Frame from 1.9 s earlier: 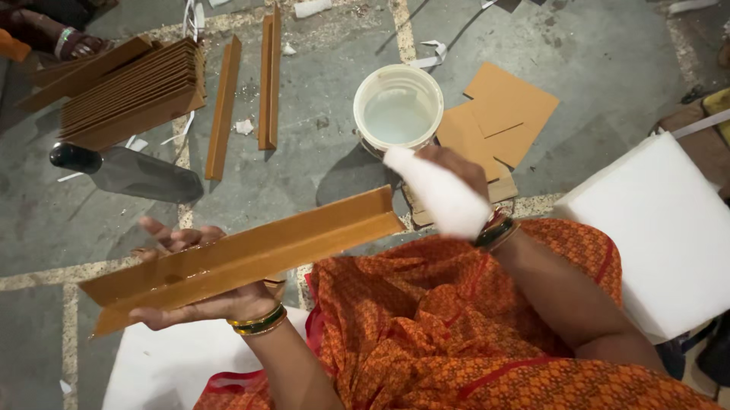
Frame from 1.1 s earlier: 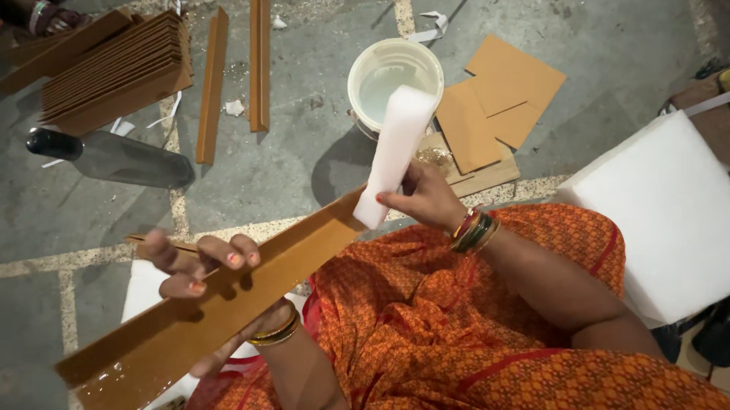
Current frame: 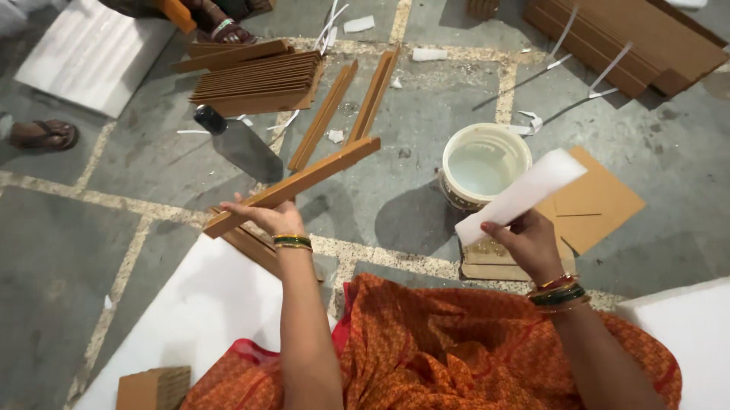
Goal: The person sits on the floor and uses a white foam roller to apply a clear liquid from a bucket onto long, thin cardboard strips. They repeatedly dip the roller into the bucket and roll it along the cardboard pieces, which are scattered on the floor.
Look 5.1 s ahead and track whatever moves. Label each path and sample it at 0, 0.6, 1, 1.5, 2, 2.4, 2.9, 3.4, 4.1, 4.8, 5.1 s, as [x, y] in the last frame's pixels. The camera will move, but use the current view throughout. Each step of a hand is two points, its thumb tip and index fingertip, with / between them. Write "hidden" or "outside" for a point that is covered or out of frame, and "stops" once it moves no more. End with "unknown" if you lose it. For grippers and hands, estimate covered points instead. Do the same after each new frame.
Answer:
long brown cardboard angle strip: [293, 186] [357, 138] [384, 154] [379, 145] stops
white foam applicator stick: [520, 197] [503, 194] [510, 188] [563, 166] [521, 161] [525, 161] [549, 166] [534, 177] [547, 212] [555, 208] [539, 207]
left hand: [224, 210]/[237, 194] [334, 143]/[318, 143] [381, 174]/[375, 171] [376, 165]/[392, 163] [336, 177]/[350, 173] [328, 213]/[339, 210] [349, 205]/[360, 207] [360, 220]/[365, 216] [395, 255]/[396, 252] [404, 254]/[405, 253] [406, 250]/[407, 249]
right hand: [487, 227]/[494, 215] [474, 221]/[481, 214] [476, 215]/[483, 206] [511, 191]/[517, 184] [499, 186]/[519, 179] [497, 186]/[526, 177] [573, 177]/[589, 159] [573, 187]/[591, 173] [607, 198]/[594, 185] [701, 239]/[683, 198] [599, 199]/[625, 175]

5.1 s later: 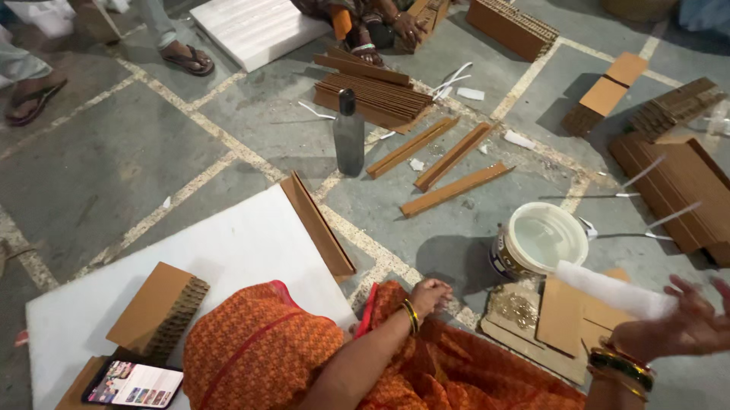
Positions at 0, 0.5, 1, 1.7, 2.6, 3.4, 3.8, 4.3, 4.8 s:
white foam applicator stick: [616, 292] [606, 221] [662, 289] [563, 278] [617, 214] [656, 240] [654, 260] [669, 260] [708, 276]
right hand: [683, 304]/[710, 295] [632, 238]/[713, 251] [677, 305]/outside [572, 286]/[621, 291] [629, 284]/[584, 259] [503, 292]/[542, 251] [512, 304]/[509, 283] [516, 305]/[514, 291] [519, 295]/[521, 285]

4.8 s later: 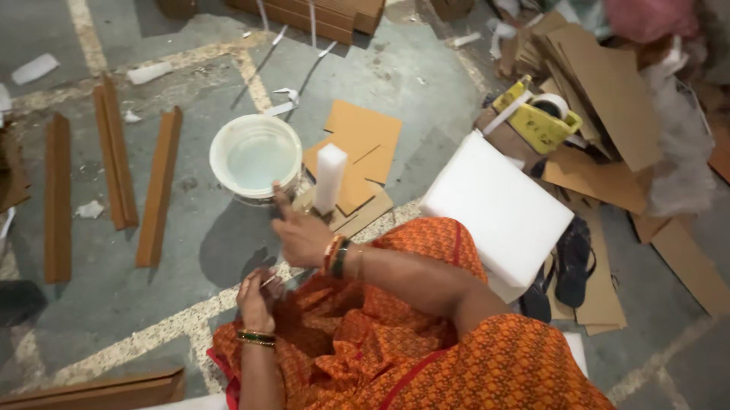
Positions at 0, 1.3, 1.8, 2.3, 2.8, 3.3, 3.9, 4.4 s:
white foam applicator stick: [328, 179] [319, 187] [271, 269] [283, 245] [291, 220] [234, 240] stops
left hand: [258, 274]/[262, 270] [272, 269]/[285, 263] [272, 263]/[275, 262] [277, 262]/[279, 261] [270, 271]/[279, 266] [274, 275]/[280, 269] [281, 271]/[286, 266] [283, 272]/[287, 270]
right hand: [294, 241]/[287, 232] [232, 214]/[229, 210] [228, 224]/[221, 215] [248, 215]/[247, 213] [276, 211]/[279, 215] [289, 199]/[288, 202] [301, 172]/[283, 169] [306, 170]/[286, 162]

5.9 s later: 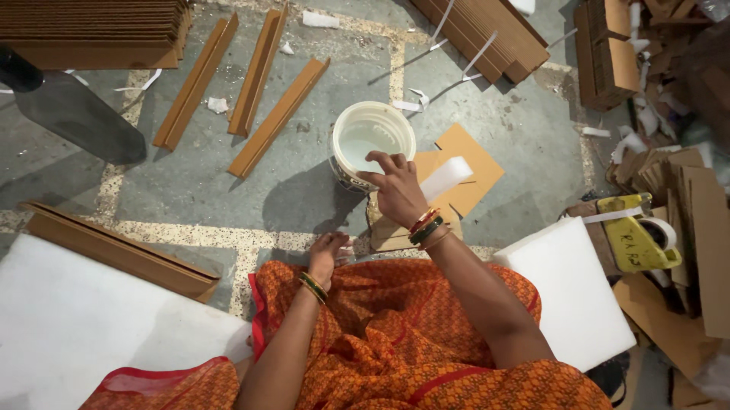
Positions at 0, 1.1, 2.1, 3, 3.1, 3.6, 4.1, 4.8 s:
right hand: [387, 190]/[359, 178] [359, 140]/[335, 130] [391, 122]/[368, 106] [430, 148]/[423, 148] [431, 155]/[423, 155] [429, 179]/[403, 176] [413, 184]/[391, 177] [394, 195]/[369, 184]

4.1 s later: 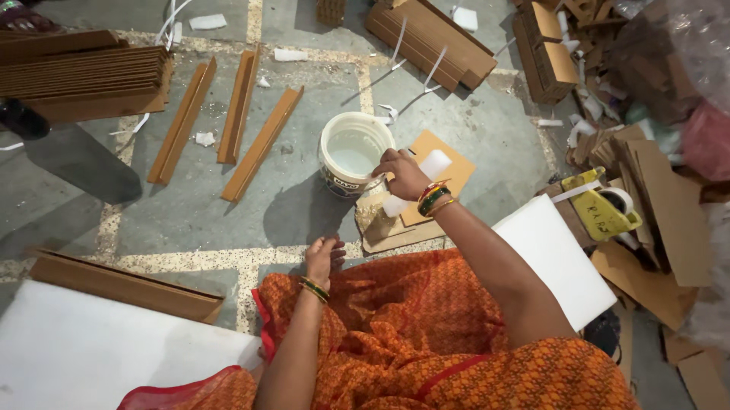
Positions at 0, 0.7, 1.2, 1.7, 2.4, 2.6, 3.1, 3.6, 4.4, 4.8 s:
right hand: [395, 181]/[373, 176] [379, 191]/[355, 184] [391, 167]/[375, 153] [385, 154]/[392, 151] [391, 145]/[393, 140] [392, 144]/[391, 145] [393, 141]/[396, 154] [398, 172]/[390, 160] [454, 158]/[460, 155] [437, 148]/[455, 135]

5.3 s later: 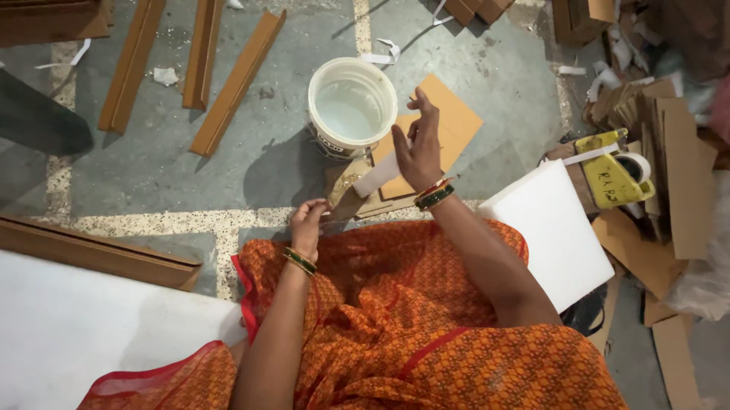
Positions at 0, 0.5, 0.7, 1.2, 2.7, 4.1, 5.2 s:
white foam applicator stick: [383, 172] [366, 176] [465, 153] stops
glue-stained cardboard pad: [371, 190] [371, 190] [371, 190] [378, 187] [443, 180] [458, 174] [458, 174]
flat tan slotted cardboard sheets: [439, 128] [439, 128] [439, 128] [437, 122] [456, 115] stops
left hand: [321, 203]/[323, 203] [316, 203]/[321, 204] [321, 202]/[327, 204] [322, 198]/[328, 201] [257, 196]/[280, 191] [293, 198]/[300, 197] [319, 175]/[318, 177]
right hand: [396, 129]/[419, 90] [363, 147]/[380, 107] [418, 119]/[446, 89] [421, 140]/[447, 130] [386, 195]/[382, 177] [389, 128]/[394, 130] [345, 189]/[355, 188]

